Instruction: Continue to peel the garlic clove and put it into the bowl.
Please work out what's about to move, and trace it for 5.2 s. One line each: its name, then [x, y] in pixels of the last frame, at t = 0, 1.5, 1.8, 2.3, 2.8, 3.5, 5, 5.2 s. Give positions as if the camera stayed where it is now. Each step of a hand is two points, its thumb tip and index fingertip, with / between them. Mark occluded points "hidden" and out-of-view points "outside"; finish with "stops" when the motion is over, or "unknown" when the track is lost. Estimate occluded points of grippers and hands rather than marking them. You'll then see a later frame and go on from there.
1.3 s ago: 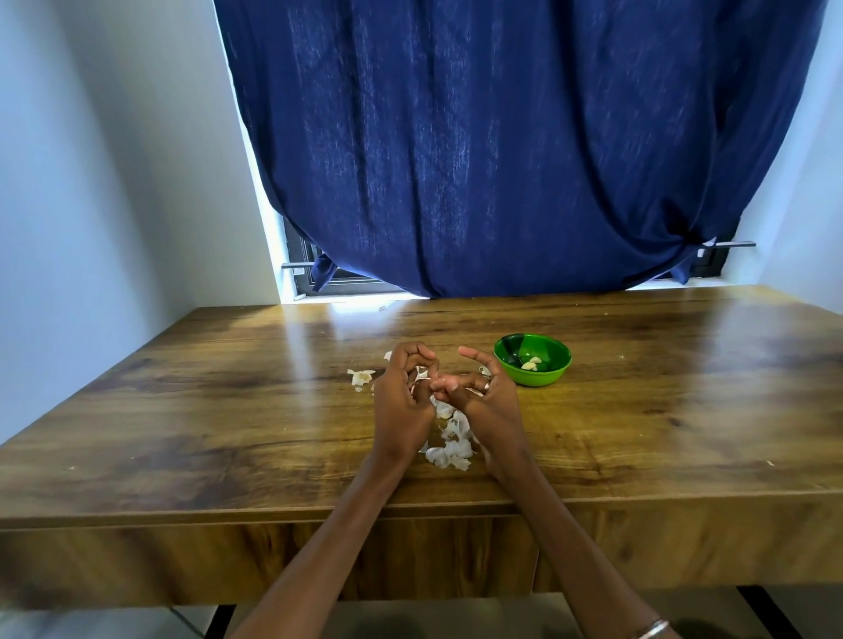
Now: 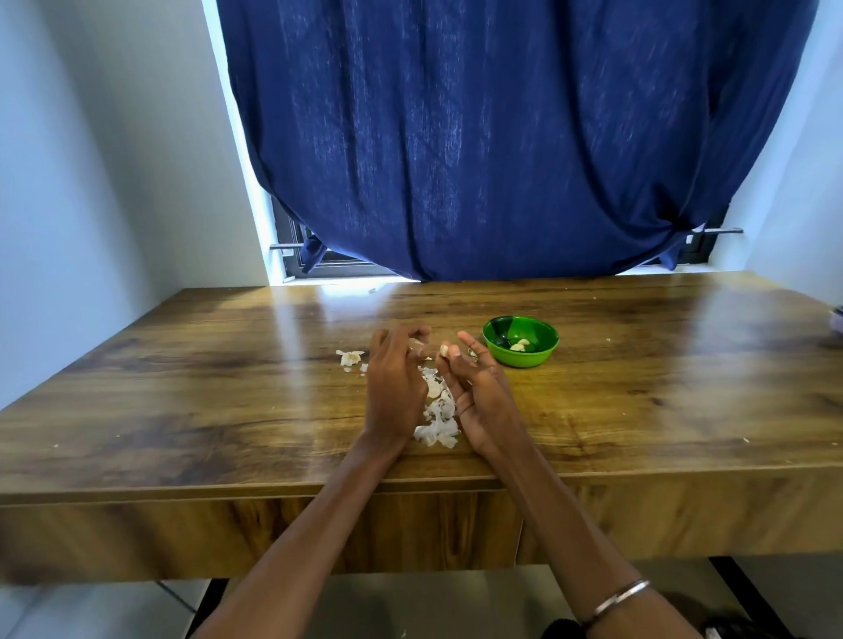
garlic clove: [444, 349] [441, 358] [438, 360] [430, 356] stops
left hand: [409, 347]/[419, 329] [433, 356]/[444, 367] [427, 361]/[443, 372] [419, 368]/[431, 382] [423, 354]/[434, 368] [425, 354]/[422, 335] [423, 354]/[414, 337] [421, 349]/[423, 348]
right hand: [448, 353]/[456, 334] [442, 353]/[458, 326] [441, 356]/[455, 330] [440, 357]/[442, 340] [437, 347]/[452, 324] [436, 344]/[453, 328] [428, 355]/[443, 327] [427, 355]/[438, 331]

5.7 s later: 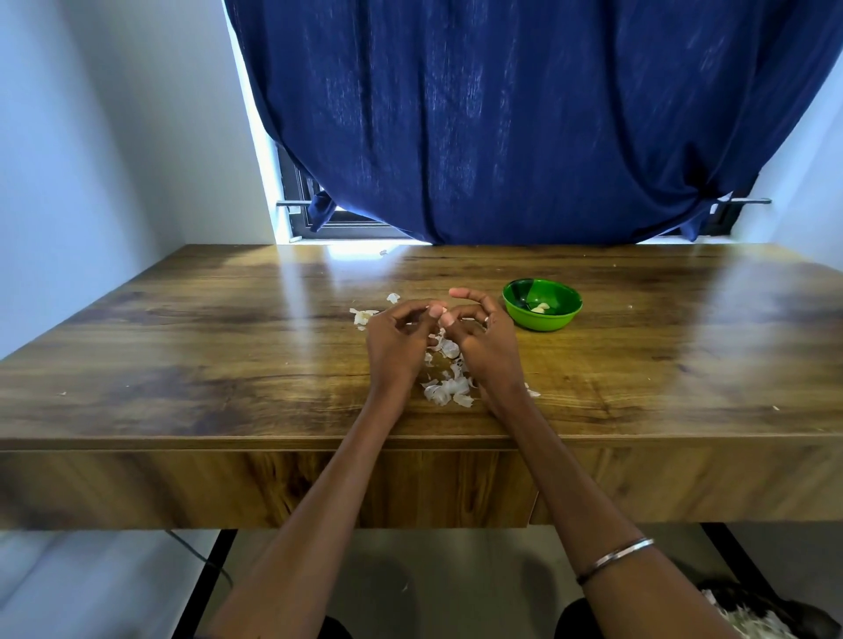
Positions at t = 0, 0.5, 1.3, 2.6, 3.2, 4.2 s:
left hand: [436, 309]/[436, 303] [444, 321]/[440, 308] [447, 323]/[446, 315] [443, 318]/[441, 311] [446, 324]/[433, 303] [432, 321]/[443, 335]
right hand: [440, 318]/[450, 294] [446, 313]/[461, 287] [443, 319]/[453, 292] [449, 316]/[462, 286] stops

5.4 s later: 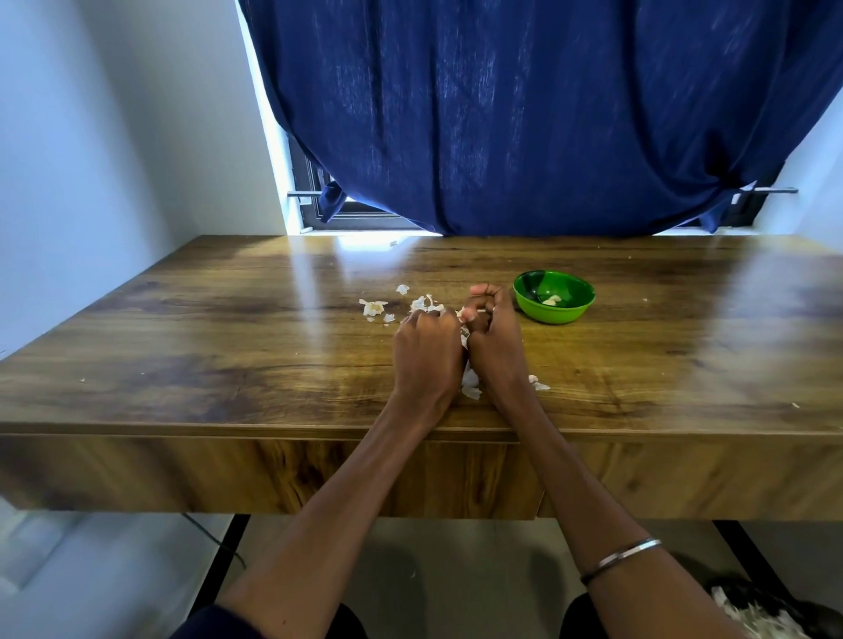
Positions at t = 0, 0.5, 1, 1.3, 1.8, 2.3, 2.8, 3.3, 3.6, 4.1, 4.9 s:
garlic clove: [461, 315] [463, 312] [452, 309] [455, 312] [452, 308] [427, 303] [437, 305] stops
left hand: [442, 364]/[446, 350] [451, 317]/[458, 302] [449, 313]/[446, 305] [445, 314]/[453, 305] [447, 315]/[450, 301] [424, 310]/[430, 296] [432, 307]/[430, 296] [439, 308]/[433, 299] stops
right hand: [472, 317]/[474, 292] [473, 309]/[477, 287] [458, 316]/[464, 288] [467, 316]/[470, 285] [459, 308]/[465, 284] [453, 323]/[464, 294] [460, 308]/[460, 294] [445, 308]/[465, 282] [444, 307]/[465, 275] [434, 311]/[468, 274] [433, 311]/[473, 271]

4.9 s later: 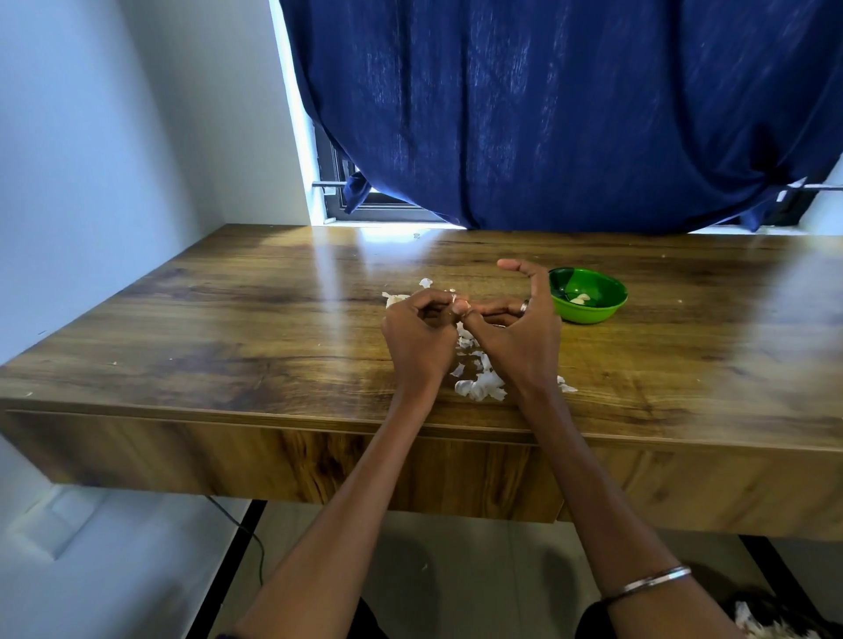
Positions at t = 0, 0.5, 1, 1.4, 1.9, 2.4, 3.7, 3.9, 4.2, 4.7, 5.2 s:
right hand: [459, 306]/[502, 266] [459, 309]/[504, 272] [459, 305]/[504, 265] [458, 310]/[504, 273] [470, 304]/[497, 264] [476, 302]/[504, 269] [475, 312]/[491, 291] [470, 308]/[490, 286] [473, 305]/[496, 277] [472, 306]/[501, 266] [472, 310]/[495, 274]

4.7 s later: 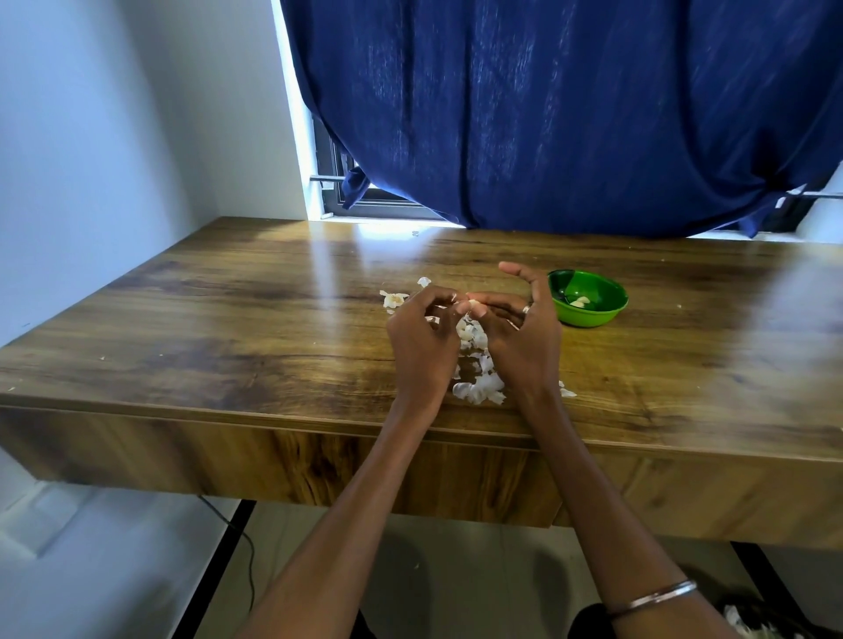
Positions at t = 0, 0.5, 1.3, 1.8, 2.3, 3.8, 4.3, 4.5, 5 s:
garlic clove: [470, 303] [478, 305] [478, 298] [477, 302] [471, 298] [472, 299] [488, 298] [484, 301] [478, 301]
left hand: [463, 297]/[459, 295] [466, 313]/[470, 309] [464, 304]/[466, 301] [463, 306]/[470, 305] [455, 306]/[469, 309] [456, 299]/[459, 286] [440, 318]/[460, 290] [439, 310]/[460, 286] [467, 300]/[468, 297]
right hand: [472, 307]/[503, 268] [472, 311]/[497, 276] [478, 307]/[504, 272] [472, 310]/[497, 282] [472, 303]/[486, 275] [474, 306]/[488, 274] [488, 307]/[493, 286] stops

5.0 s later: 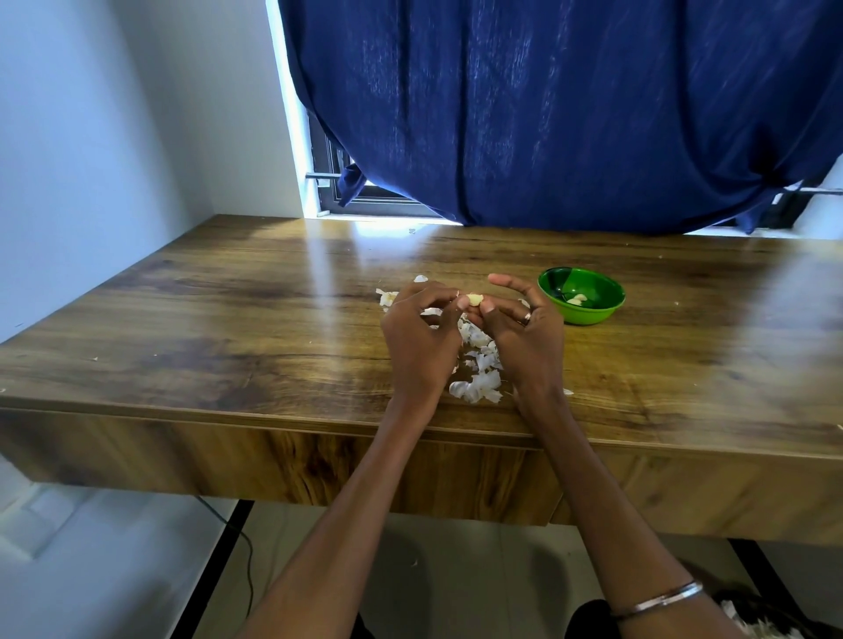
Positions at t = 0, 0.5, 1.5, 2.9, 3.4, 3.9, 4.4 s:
garlic clove: [474, 299] [515, 283] hidden hidden hidden hidden hidden
left hand: [463, 298]/[463, 295] [438, 282]/[452, 295] [362, 288]/[421, 291] [484, 296]/[485, 288] [481, 294]/[481, 297] [473, 296]/[485, 298] [490, 286]/[500, 280]
right hand: [485, 306]/[492, 282] [527, 287]/[541, 260] [476, 330]/[453, 307] [489, 310]/[487, 305] [486, 301]/[502, 273] [487, 303]/[504, 264] [498, 307]/[509, 278]

